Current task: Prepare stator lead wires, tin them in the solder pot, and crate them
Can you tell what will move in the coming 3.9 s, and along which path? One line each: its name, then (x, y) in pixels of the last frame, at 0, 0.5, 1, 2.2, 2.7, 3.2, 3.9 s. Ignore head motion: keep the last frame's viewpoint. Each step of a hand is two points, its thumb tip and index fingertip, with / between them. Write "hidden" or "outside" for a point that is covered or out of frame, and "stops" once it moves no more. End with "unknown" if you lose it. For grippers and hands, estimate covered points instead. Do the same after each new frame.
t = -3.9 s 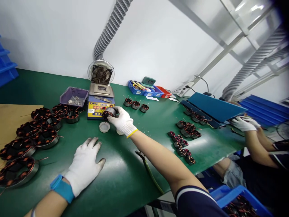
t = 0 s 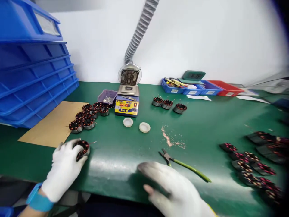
copper-wound stator: (82, 149) (126, 137) (131, 136) (132, 111) (115, 129) (132, 110) (135, 82)
left hand: (85, 150)/(84, 149) (125, 142)/(123, 135) (127, 137)/(119, 144) (125, 144)/(125, 134) (122, 134)/(116, 126) (126, 147)/(123, 130) (125, 150)/(127, 138)
right hand: (146, 183)/(136, 164) (131, 138)/(131, 124) (132, 136)/(133, 125) (130, 114)/(133, 110) (116, 130)/(120, 125) (129, 114)/(134, 105) (132, 84)/(137, 77)

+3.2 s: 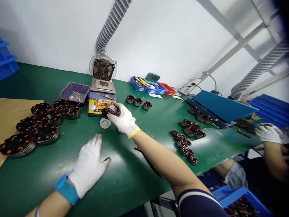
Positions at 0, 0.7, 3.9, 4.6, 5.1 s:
copper-wound stator: (110, 112) (112, 78) hidden hidden hidden
left hand: (106, 156)/(101, 136) (105, 160)/(105, 144) unknown
right hand: (108, 116)/(112, 106) (110, 81)/(115, 72) unknown

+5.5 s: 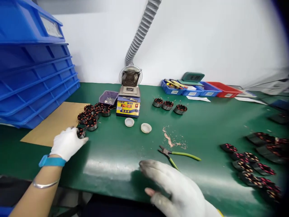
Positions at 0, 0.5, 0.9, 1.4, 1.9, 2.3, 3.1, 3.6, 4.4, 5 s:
copper-wound stator: (80, 133) (126, 140) (133, 133) (131, 134) (133, 133) (137, 115) (129, 116) (121, 130) (134, 112) (134, 79)
left hand: (86, 137)/(78, 136) (122, 147)/(124, 135) (120, 145)/(119, 132) (128, 140)/(120, 146) (126, 138)/(122, 140) (125, 140)/(125, 134) (128, 140)/(127, 130) (128, 137)/(124, 128) (130, 152)/(132, 141) (132, 161)/(133, 144)
right hand: (153, 188)/(144, 172) (125, 141)/(125, 131) (133, 136)/(134, 126) (132, 138)/(131, 129) (136, 134)/(136, 129) (137, 115)/(141, 112) (128, 117)/(133, 110) (123, 126)/(129, 128) (133, 115)/(137, 106) (131, 82)/(136, 75)

